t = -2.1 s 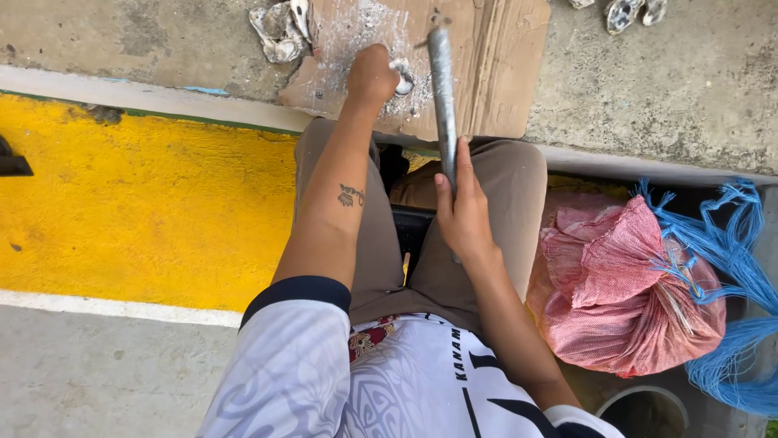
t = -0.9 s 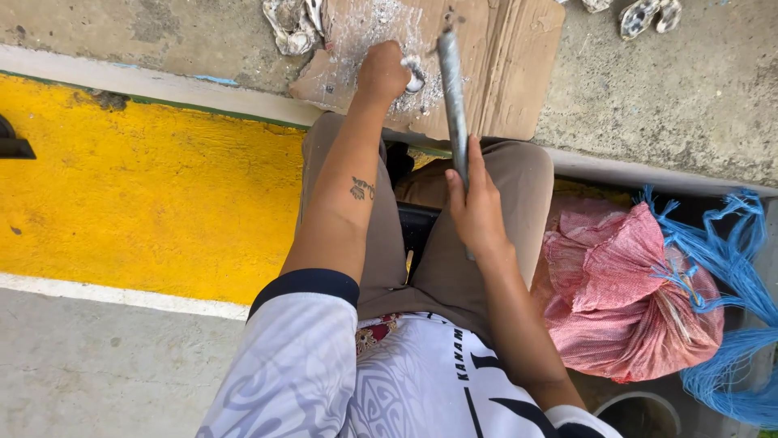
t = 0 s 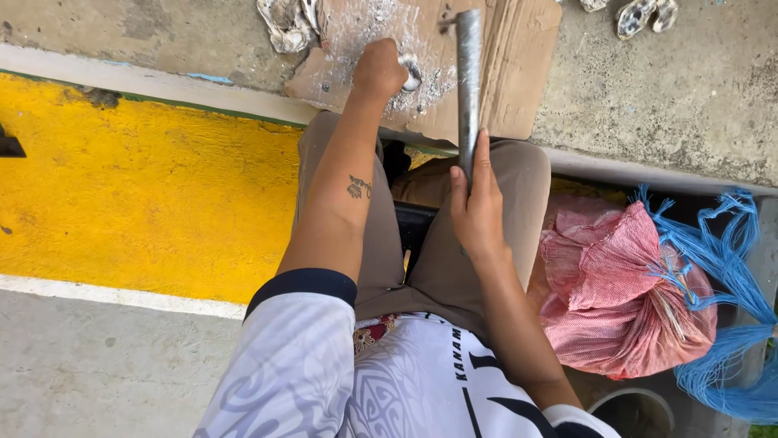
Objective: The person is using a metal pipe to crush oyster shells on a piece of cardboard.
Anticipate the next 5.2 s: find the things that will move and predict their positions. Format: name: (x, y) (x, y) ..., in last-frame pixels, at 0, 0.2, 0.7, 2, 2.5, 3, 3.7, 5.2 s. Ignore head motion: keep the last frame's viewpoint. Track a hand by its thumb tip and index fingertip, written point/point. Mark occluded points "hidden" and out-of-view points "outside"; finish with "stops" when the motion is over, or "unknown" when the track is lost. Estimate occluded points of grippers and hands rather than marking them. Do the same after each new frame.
metal pipe with nail: (468, 122) (445, 146) (454, 139) (462, 125) (462, 123) (446, 151) (481, 131) (493, 103)
round grey-green oyster shell: (411, 74) (409, 72) (412, 77) (410, 75) (412, 74) (411, 73) (410, 60) (430, 48)
left hand: (399, 73)/(393, 64) (397, 73)/(392, 62) (396, 72)/(392, 59) (397, 73)/(392, 59) (399, 74)/(393, 59) (397, 75)/(393, 61) (403, 64)/(395, 52) (425, 44)/(412, 36)
right hand: (454, 171)/(483, 135) (445, 173)/(465, 136) (447, 172)/(469, 135) (451, 170)/(477, 131) (451, 164)/(480, 125) (447, 169)/(468, 134) (469, 156)/(493, 126) (475, 136)/(506, 106)

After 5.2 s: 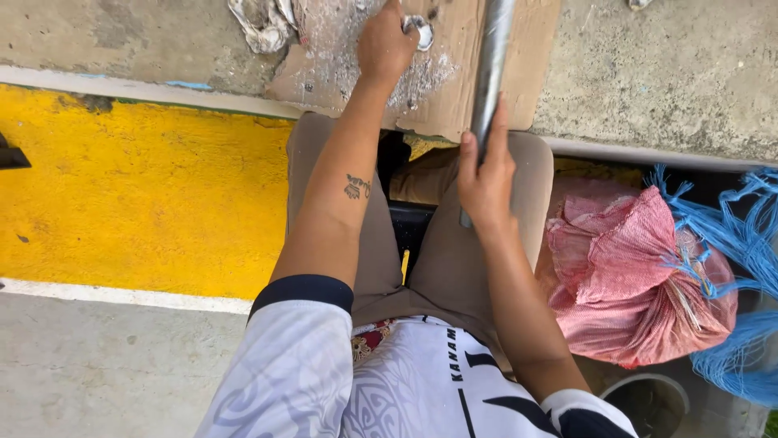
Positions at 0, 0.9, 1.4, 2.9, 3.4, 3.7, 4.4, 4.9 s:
metal pipe with nail: (485, 97) (474, 102) (469, 123) (444, 135) (450, 145) (455, 143) (463, 134) (454, 143)
round grey-green oyster shell: (419, 33) (423, 26) (406, 44) (406, 45) (411, 52) (412, 52) (414, 57) (412, 60)
left hand: (414, 30)/(399, 21) (414, 22)/outside (380, 54)/(394, 36) (411, 69)/(406, 37) (411, 77)/(409, 44) stops
right hand: (467, 135)/(500, 100) (457, 141)/(488, 106) (458, 155)/(489, 122) (436, 162)/(460, 130) (435, 168)/(460, 135) (440, 167)/(463, 133) (449, 170)/(479, 131) (442, 177)/(469, 142)

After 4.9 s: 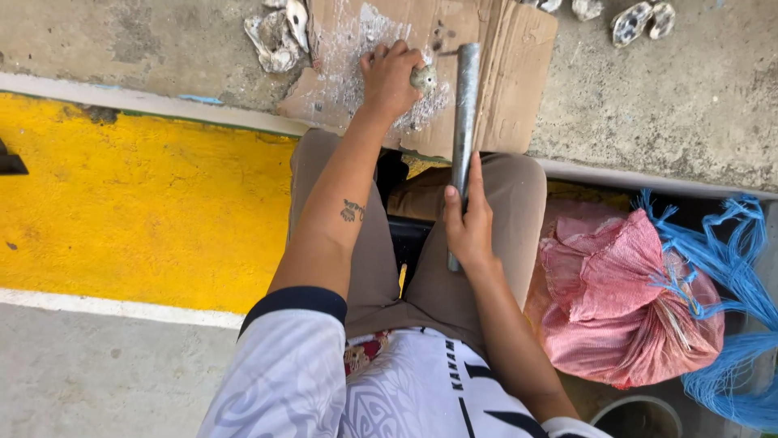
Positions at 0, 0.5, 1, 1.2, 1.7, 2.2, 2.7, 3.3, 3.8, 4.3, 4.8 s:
metal pipe with nail: (462, 153) (454, 157) (483, 142) (457, 158) (456, 157) (455, 161) (487, 159) (487, 165) (480, 163) (480, 149) (489, 138)
left hand: (418, 93)/(421, 65) (422, 92)/(421, 62) (422, 91)/(423, 61) (421, 93)/(422, 63) (420, 94)/(421, 63) (418, 97)/(418, 68) (420, 98)/(417, 66) outside outside outside outside
right hand: (450, 185)/(476, 153) (445, 179)/(467, 150) (466, 184)/(498, 151) (451, 181)/(477, 148) (447, 180)/(469, 150) (444, 184)/(464, 153) (471, 177)/(496, 155) (475, 175)/(494, 157) (473, 169)/(490, 153) (474, 158)/(489, 141) (482, 146)/(495, 131)

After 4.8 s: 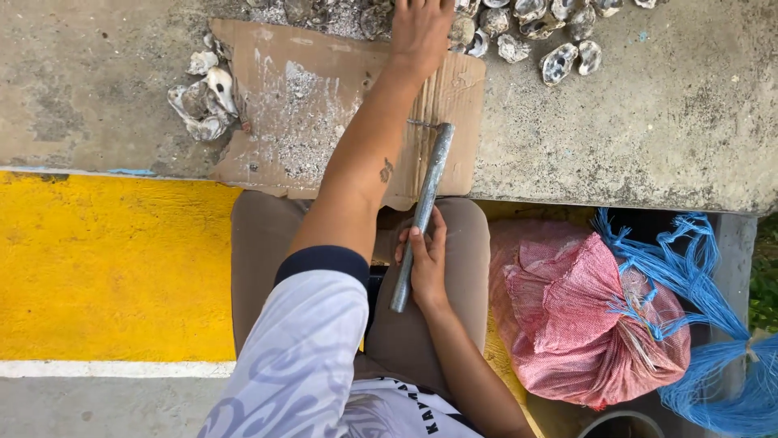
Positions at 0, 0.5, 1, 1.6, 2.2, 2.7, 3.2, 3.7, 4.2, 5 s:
metal pipe with nail: (423, 215) (423, 214) (426, 217) (421, 242) (398, 260) (391, 266) (389, 266) stops
rough cream and grey oyster shell: hidden (443, 35) (436, 104) (374, 192) (355, 177) (358, 171) stops
left hand: (434, 38)/outside (433, 49)/(449, 2) (422, 108)/(418, 96) (377, 209)/(365, 188) (352, 190)/(340, 163) (350, 181)/(345, 158) stops
right hand: (415, 228)/(430, 205) (414, 226)/(428, 203) (417, 231)/(433, 207) (413, 255)/(429, 228) (391, 277)/(407, 244) (382, 286)/(402, 252) stops

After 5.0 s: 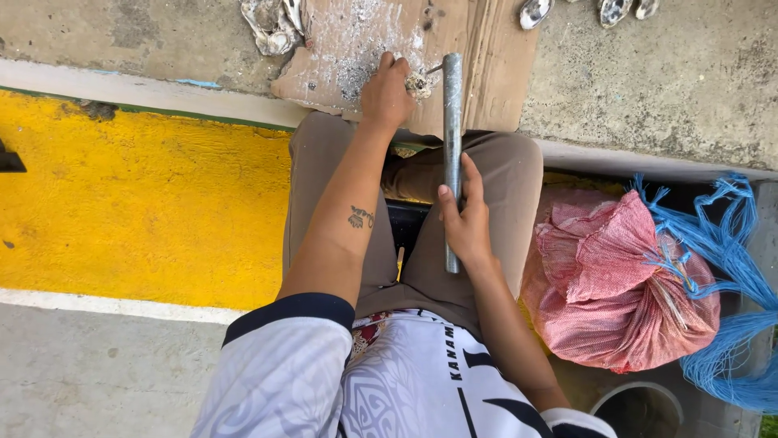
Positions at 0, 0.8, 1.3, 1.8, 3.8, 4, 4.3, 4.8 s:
metal pipe with nail: (452, 161) (456, 160) (459, 154) (454, 158) (478, 142) (485, 142) (480, 144) (487, 160)
left hand: (409, 96)/(405, 74) (403, 97)/(405, 73) (408, 96)/(406, 73) (401, 100)/(407, 73) outside outside outside outside
right hand: (441, 187)/(464, 156) (445, 189)/(469, 155) (449, 182)/(474, 148) (447, 188)/(470, 155) (472, 156)/(483, 134) (478, 154)/(489, 133) (474, 157)/(485, 137) (481, 172)/(490, 150)

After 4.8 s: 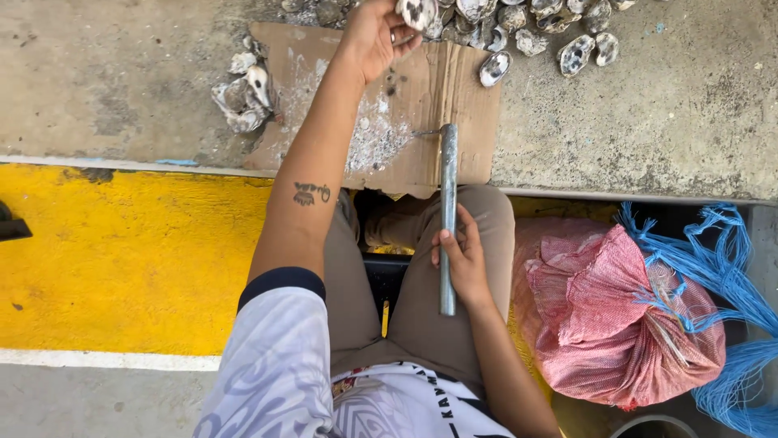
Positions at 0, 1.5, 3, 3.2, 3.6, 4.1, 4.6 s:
metal pipe with nail: (449, 218) (421, 237) (406, 243) (419, 228) (412, 235) (417, 230) (423, 225)
white spotted oyster shell: (416, 11) (373, 158) stops
left hand: outside/(409, 9) (365, 162)/(361, 148) (375, 188)/(365, 144) stops
right hand: (442, 232)/(452, 206) (416, 261)/(432, 224) (408, 262)/(425, 229) (413, 263)/(434, 228) (407, 263)/(424, 231) (410, 263)/(430, 228) (415, 263)/(438, 229)

